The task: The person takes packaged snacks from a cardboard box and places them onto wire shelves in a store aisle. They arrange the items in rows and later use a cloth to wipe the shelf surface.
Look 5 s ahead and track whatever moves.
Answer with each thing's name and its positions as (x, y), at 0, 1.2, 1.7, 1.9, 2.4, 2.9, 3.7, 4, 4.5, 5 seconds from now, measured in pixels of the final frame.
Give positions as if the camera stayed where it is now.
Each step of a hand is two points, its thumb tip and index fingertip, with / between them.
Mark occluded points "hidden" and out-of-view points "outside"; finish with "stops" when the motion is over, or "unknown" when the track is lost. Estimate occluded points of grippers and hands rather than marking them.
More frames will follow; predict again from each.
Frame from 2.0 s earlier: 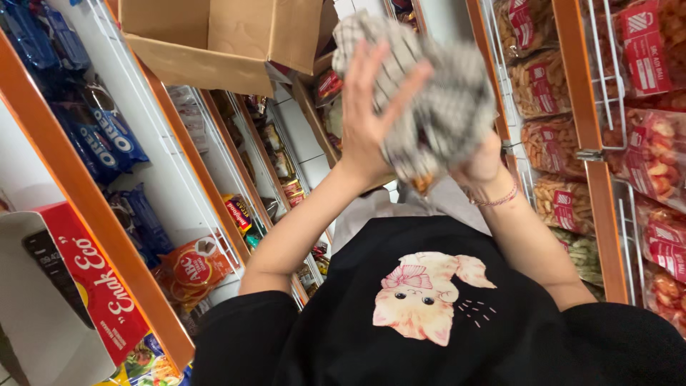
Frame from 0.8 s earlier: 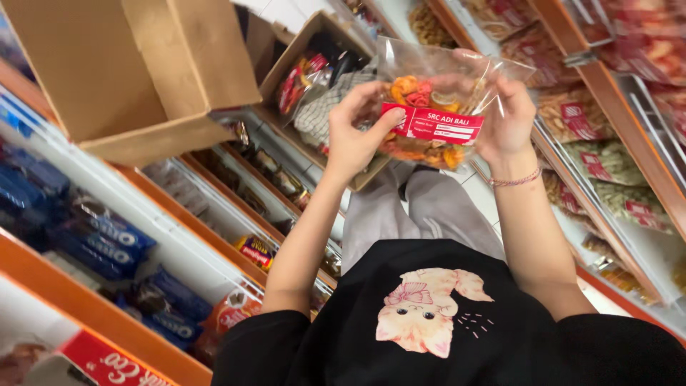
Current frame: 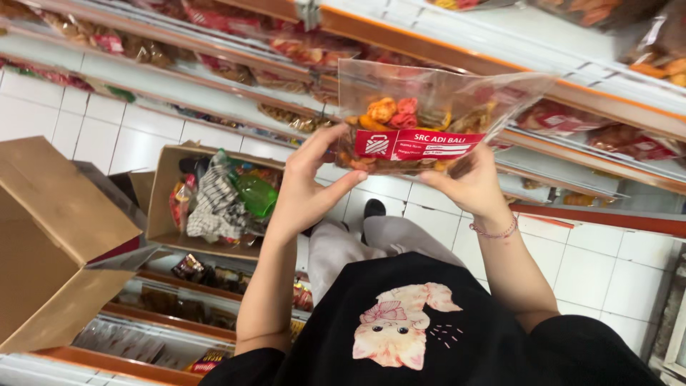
clear snack bag with red label: (418, 127) outside outside outside outside hidden hidden hidden hidden hidden
clear snack bag with red label: (182, 202) (182, 202) (182, 202) (182, 202) (182, 202) (182, 202) (170, 202) (175, 204) (251, 160) (258, 166)
left hand: (367, 176)/(349, 127) (420, 4)/outside (417, 10)/outside (415, 11)/outside (338, 89)/(340, 68) (253, 208)/(241, 197) (176, 217)/(175, 217) (167, 217)/(164, 215) (198, 220)/(192, 219) (215, 217)/(211, 218)
right hand: (424, 175)/(430, 150) (523, 26)/(564, 1) (524, 24)/outside (522, 27)/outside (437, 59)/(447, 47) (250, 163)/(241, 157) (219, 199)/(207, 194) (198, 205)/(164, 183) (251, 154)/(253, 136) (261, 161)/(261, 152)

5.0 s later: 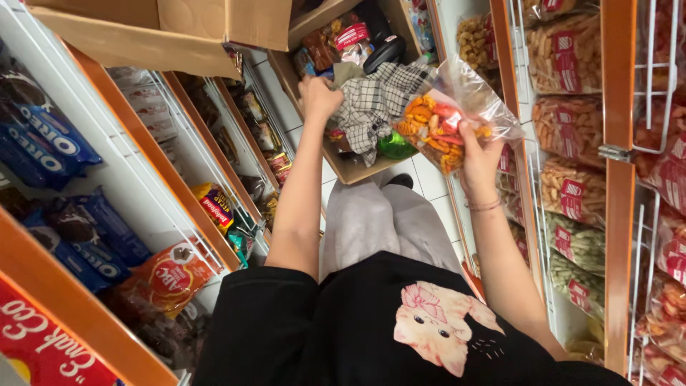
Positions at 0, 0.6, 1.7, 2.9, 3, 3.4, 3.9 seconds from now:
clear snack bag with red label: (450, 120) (443, 119) (496, 121) (419, 131) (435, 144) (444, 153) (460, 151)
olive green cloth: (345, 75) (481, 127) (462, 177) (478, 177) (466, 158) (378, 57) (319, 88)
left hand: (340, 90)/(333, 85) (453, 189)/(462, 159) (447, 203)/(482, 200) (467, 220)/(499, 192) (467, 191)/(499, 161) (370, 83)/(368, 50) (378, 105)/(362, 63)
right hand: (464, 127)/(473, 117) (497, 147)/(516, 105) (647, 148)/(619, 69) (538, 140)/(477, 110) (521, 142)/(472, 112) (536, 159)/(486, 109) (524, 143)/(491, 115)

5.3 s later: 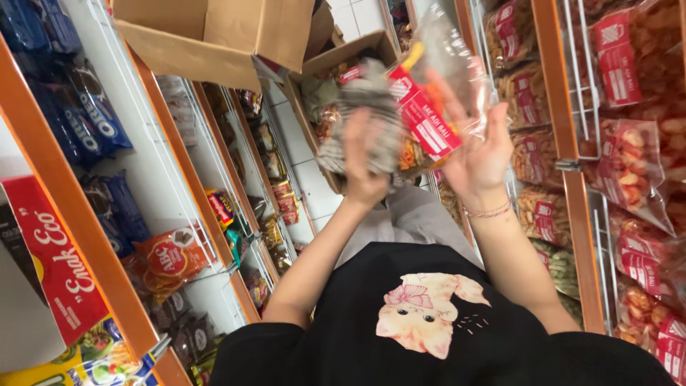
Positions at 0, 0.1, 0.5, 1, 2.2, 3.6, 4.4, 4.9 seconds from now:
clear snack bag with red label: (427, 105) (431, 97) (424, 96) (450, 98) (456, 133) outside outside outside
checkered cloth: (362, 123) (340, 119) (358, 103) (392, 139) (354, 117) stops
left hand: (393, 154)/(374, 117) (346, 127)/(343, 110) (411, 153)/(393, 132) (429, 210)/(458, 178) (463, 170)/(457, 108) outside outside outside
right hand: (509, 100)/(472, 58) (522, 93)/(495, 49) (452, 91)/(437, 72) (494, 113)/(454, 91) (517, 169)/(510, 107) outside outside outside

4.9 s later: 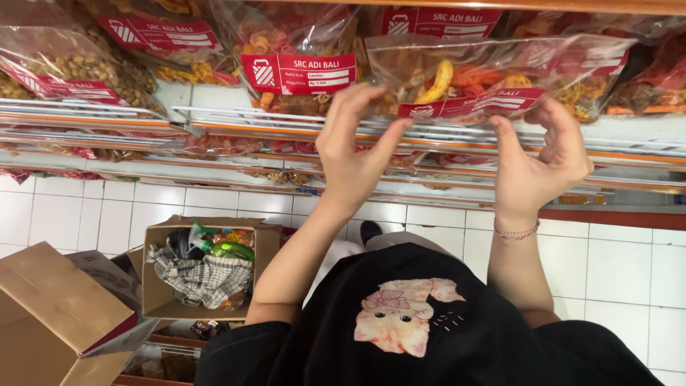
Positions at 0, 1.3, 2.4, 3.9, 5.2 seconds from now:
clear snack bag with red label: (477, 86) (426, 81) stops
clear snack bag with red label: hidden hidden (198, 303) (219, 284) (118, 303)
checkered cloth: (204, 277) (204, 277) (188, 272) (187, 265) hidden
left hand: (406, 120)/(380, 90) (316, 193)/(313, 186) (214, 279)/(184, 272) (226, 295)/(200, 286) (75, 315)/(65, 297)
right hand: (497, 111)/(536, 100) (396, 159)/(398, 165) (201, 270)/(186, 265) (209, 257)/(200, 243) (158, 264)/(161, 259)

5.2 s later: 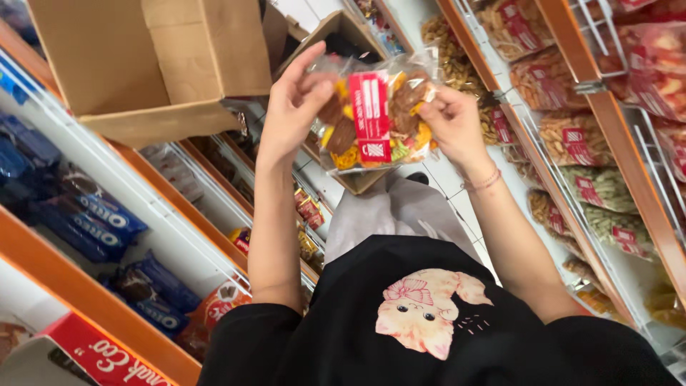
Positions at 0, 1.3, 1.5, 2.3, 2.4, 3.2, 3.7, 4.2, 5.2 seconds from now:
clear snack bag with red label: (375, 116) outside outside outside outside outside outside outside hidden
left hand: (332, 87)/(326, 48) outside outside outside outside outside outside outside (529, 197)/(536, 190)
right hand: (418, 105)/(412, 96) outside outside outside outside outside outside outside (625, 222)/(626, 209)

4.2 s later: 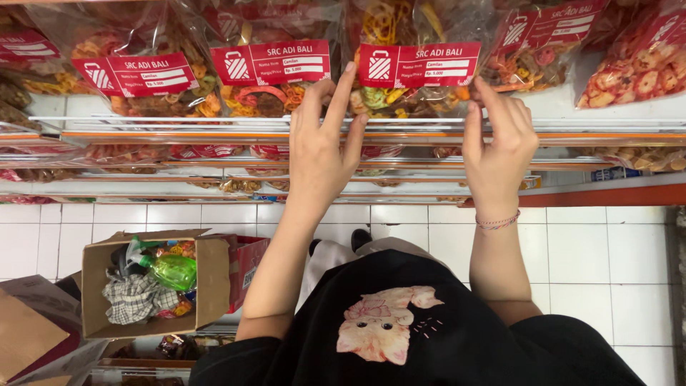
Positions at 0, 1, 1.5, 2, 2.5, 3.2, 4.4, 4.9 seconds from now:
clear snack bag with red label: hidden hidden hidden (113, 318) (113, 318) (117, 314) outside outside
checkered cloth: (135, 298) (135, 298) (135, 298) (120, 286) (117, 292) (101, 296) (70, 298) (70, 298)
left hand: (363, 119)/(351, 68) (133, 277)/(123, 274) (176, 301)/(156, 314) (128, 293)/(117, 297) (174, 301)/(150, 308) (163, 302)/(156, 303) (20, 309)/(7, 295) (8, 295)/outside
right hand: (475, 104)/(478, 85) (133, 254)/(129, 247) (109, 284)/(102, 283) (131, 303)/(100, 291) (133, 288)/(108, 281) (128, 289)/(107, 284) (74, 262)/(82, 252) (68, 252)/(79, 231)

